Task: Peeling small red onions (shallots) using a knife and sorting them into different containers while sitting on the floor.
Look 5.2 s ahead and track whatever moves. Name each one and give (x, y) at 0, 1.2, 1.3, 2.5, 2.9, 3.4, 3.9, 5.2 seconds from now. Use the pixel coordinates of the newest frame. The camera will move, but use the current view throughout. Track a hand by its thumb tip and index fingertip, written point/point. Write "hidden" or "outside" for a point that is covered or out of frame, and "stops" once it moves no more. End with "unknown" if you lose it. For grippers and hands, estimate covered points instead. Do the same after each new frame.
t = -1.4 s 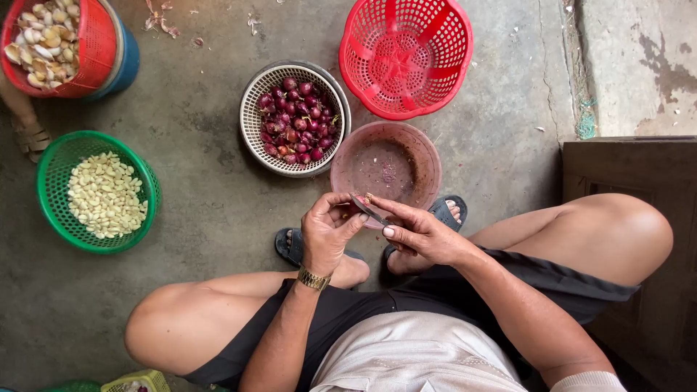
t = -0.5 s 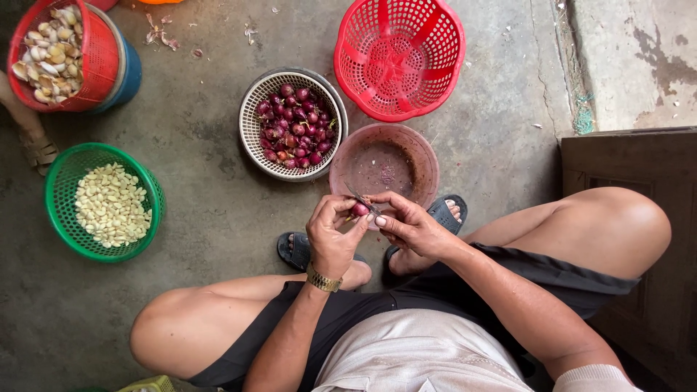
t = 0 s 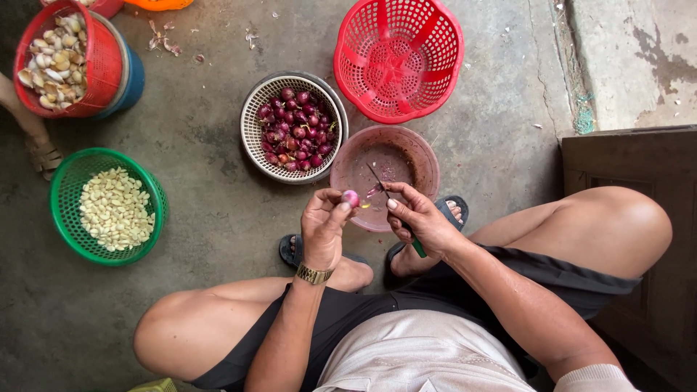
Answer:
small knife with green handle: (396, 211) (387, 223) (388, 223) (387, 222) (386, 223) (388, 217) (385, 221) (396, 205)
small red shallot: (350, 199) (362, 203) (367, 205) (356, 205) (357, 209) (346, 208) (346, 205) (342, 203)
left hand: (347, 205)/(338, 193) (372, 214)/(356, 199) (373, 214)/(359, 198) (357, 208)/(350, 193) (364, 213)/(350, 199) (360, 211)/(348, 195) (358, 208)/(348, 194) (348, 207)/(348, 187)
right hand: (393, 201)/(384, 186) (381, 217)/(371, 196) (381, 214)/(371, 194) (387, 219)/(367, 192) (386, 222)/(366, 190) (388, 215)/(369, 190) (383, 224)/(366, 190) (394, 202)/(383, 178)

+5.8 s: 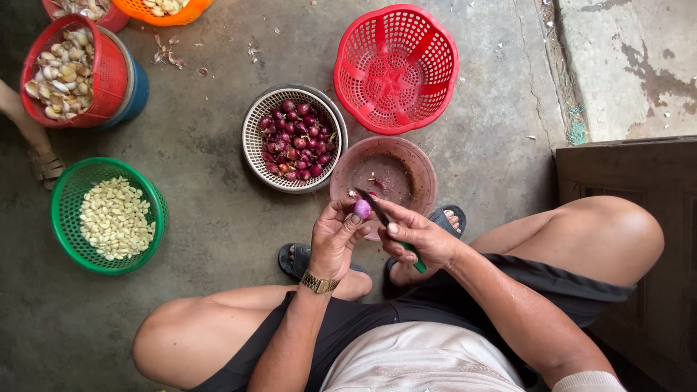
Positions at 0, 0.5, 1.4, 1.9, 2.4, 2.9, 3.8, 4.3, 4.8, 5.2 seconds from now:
small knife with green handle: (390, 229) (391, 227) (408, 203) (422, 199) (402, 232) (390, 218) (382, 224) (384, 222) (398, 223) (398, 213)
small red shallot: (362, 209) (361, 206) (365, 185) (417, 65) stops
small red shallot: hidden hidden hidden hidden hidden (352, 191) (350, 213) (359, 210) (361, 204) (357, 200)
left hand: (356, 216)/(351, 203) (359, 216)/(353, 197) (352, 181)/(355, 179) (286, 147)/(283, 143) (302, 152)/(298, 147) (353, 201)/(345, 181) (365, 220)/(351, 207) (371, 218)/(356, 207) (359, 211)/(354, 193) (350, 206)/(347, 187)
right hand: (391, 227)/(372, 198) (388, 227)/(372, 192) (408, 189)/(400, 170) (396, 205)/(398, 201) (387, 217)/(382, 184) (390, 213)/(372, 185) (383, 231)/(365, 199) (383, 223)/(366, 201) (390, 213)/(378, 195) (393, 209)/(384, 174)

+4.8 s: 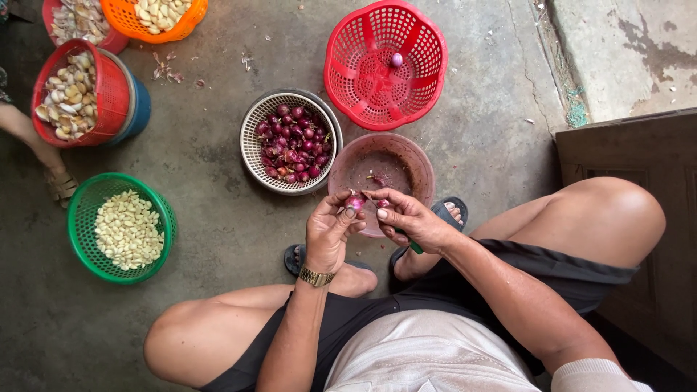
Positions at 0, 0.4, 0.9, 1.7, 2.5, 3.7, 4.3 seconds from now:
right hand: (382, 211)/(370, 194) (385, 207)/(375, 173) (377, 229)/(360, 199) (385, 207)/(374, 189) (387, 214)/(366, 192) (380, 229)/(363, 192) (386, 213)/(373, 187)

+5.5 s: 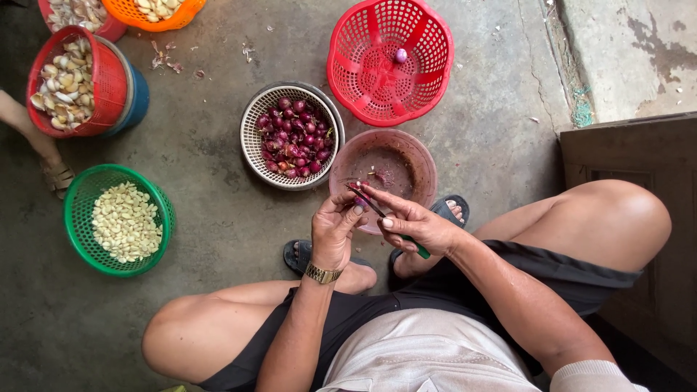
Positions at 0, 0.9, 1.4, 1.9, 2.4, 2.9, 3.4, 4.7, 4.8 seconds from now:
small knife with green handle: (387, 220) (390, 215) (382, 219) (390, 218) (388, 220) (393, 208) (390, 221) (421, 194) (414, 194)
small red shallot: (360, 204) (360, 202) (354, 205) (357, 203) (359, 205) (357, 199) (357, 204) (361, 54) (361, 54)
left hand: (359, 209)/(352, 195) (361, 211)/(352, 195) (364, 213)/(347, 198) (361, 208)/(350, 196) (362, 211)/(352, 193) (356, 209)/(351, 190) (362, 212)/(351, 193) (341, 130)/(332, 120) (288, 135)/(281, 131)
right hand: (384, 221)/(365, 186) (389, 215)/(368, 191) (384, 230)/(363, 196) (385, 216)/(367, 193) (386, 221)/(367, 191) (391, 208)/(376, 179) (388, 223)/(367, 191) (398, 192)/(398, 199) (386, 202)/(385, 193)

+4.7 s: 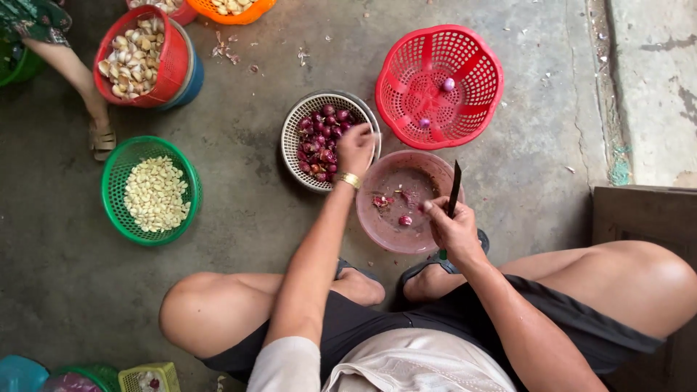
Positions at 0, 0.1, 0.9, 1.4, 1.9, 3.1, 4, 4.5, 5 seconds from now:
small knife with green handle: (451, 209) (444, 208) (409, 217) (411, 219) (405, 230) (411, 231) (414, 231) (423, 222) (413, 229)
small red shallot: hidden hidden (333, 158) (378, 205) (381, 205) (387, 200) (394, 208) (390, 200) (392, 202)
left hand: (379, 136)/(371, 125) (325, 133)/(319, 129) (338, 162)/(331, 150) (381, 214)/(372, 200) (387, 221)/(376, 206) (380, 207)/(375, 194) (397, 220)/(387, 208) (371, 202)/(381, 190) (388, 212)/(379, 198)
right hand: (429, 203)/(427, 211) (415, 211)/(416, 202) (406, 221)/(395, 194) (413, 219)/(397, 196) (405, 239)/(391, 203) (409, 232)/(397, 197) (407, 227)/(397, 205) (417, 214)/(409, 187) (408, 235)/(395, 198)

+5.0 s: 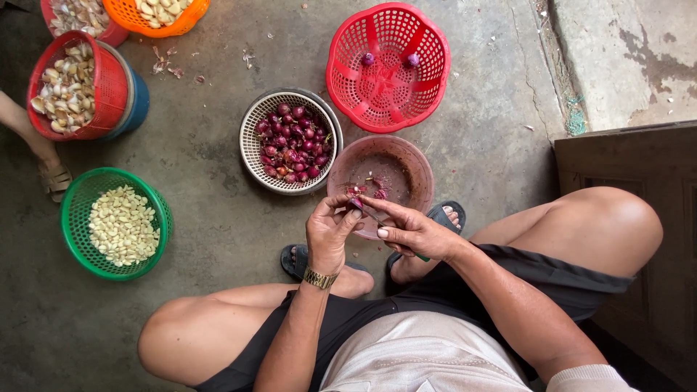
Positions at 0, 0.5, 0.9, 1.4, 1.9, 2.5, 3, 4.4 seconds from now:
small knife with green handle: (384, 225) (390, 221) (389, 225) (389, 220) (394, 209) (412, 199) (392, 217) (376, 221)
small red shallot: (355, 205) (358, 202) (355, 207) (355, 204) (352, 205) (344, 151) (364, 71) (364, 71)
left hand: (358, 212)/(348, 199) (356, 211)/(352, 197) (359, 214)/(353, 196) (353, 210)/(352, 194) (344, 206)/(347, 186) (361, 134)/(353, 126) (311, 147)/(309, 138) (361, 217)/(348, 205)
right hand: (381, 233)/(363, 198) (387, 218)/(370, 195) (384, 226)/(365, 198) (386, 218)/(372, 191) (391, 206)/(379, 178) (407, 183)/(396, 186) (371, 234)/(379, 183) (376, 229)/(358, 199)

